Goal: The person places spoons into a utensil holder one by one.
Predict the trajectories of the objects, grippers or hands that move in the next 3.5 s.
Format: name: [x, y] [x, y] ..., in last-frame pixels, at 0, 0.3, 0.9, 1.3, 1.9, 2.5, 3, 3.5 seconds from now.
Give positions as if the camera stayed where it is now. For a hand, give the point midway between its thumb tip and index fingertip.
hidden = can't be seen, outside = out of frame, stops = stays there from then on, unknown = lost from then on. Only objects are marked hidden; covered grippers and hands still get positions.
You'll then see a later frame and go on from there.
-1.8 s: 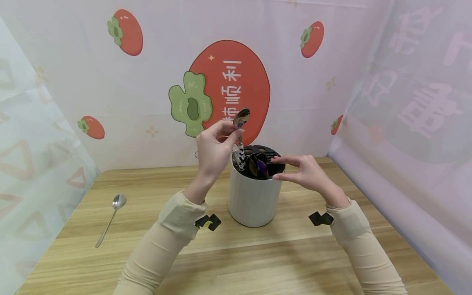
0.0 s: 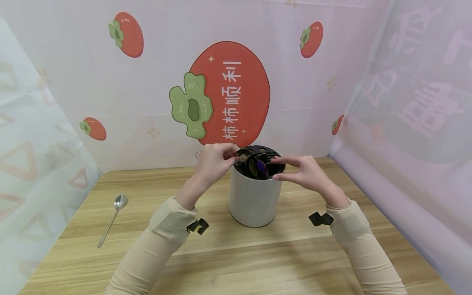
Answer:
left hand: [240, 158] [231, 157] [200, 160] [188, 167] [169, 173] [149, 181] [135, 187] [125, 195]

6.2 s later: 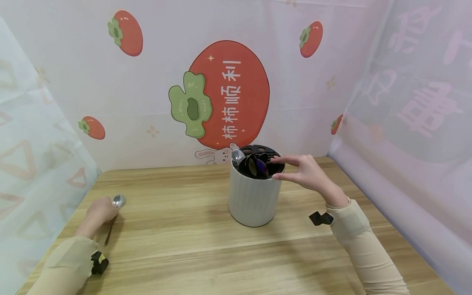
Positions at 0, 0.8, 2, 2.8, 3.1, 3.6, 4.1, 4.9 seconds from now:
small silver spoon: [115, 213] [116, 213] [136, 194] [161, 177] [171, 173] [182, 170] [192, 163] [209, 146]
left hand: [108, 214] [111, 217] [136, 192] [159, 178] [169, 174] [181, 169] [192, 162] [209, 147]

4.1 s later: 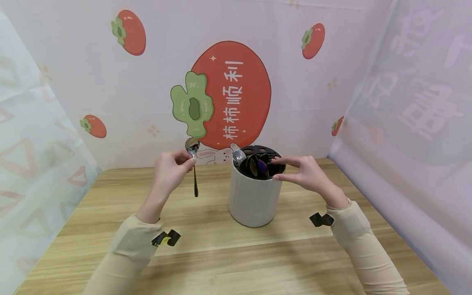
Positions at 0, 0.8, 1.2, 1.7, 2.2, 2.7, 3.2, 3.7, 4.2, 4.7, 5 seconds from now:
small silver spoon: [194, 162] [211, 146] [220, 141] [227, 139] [234, 140] [237, 141] [238, 142] [238, 146] [240, 149] [239, 150] [241, 159]
left hand: [194, 161] [211, 146] [221, 141] [229, 140] [235, 143] [240, 148] [241, 152] [241, 156] [242, 158] [242, 161] [237, 167]

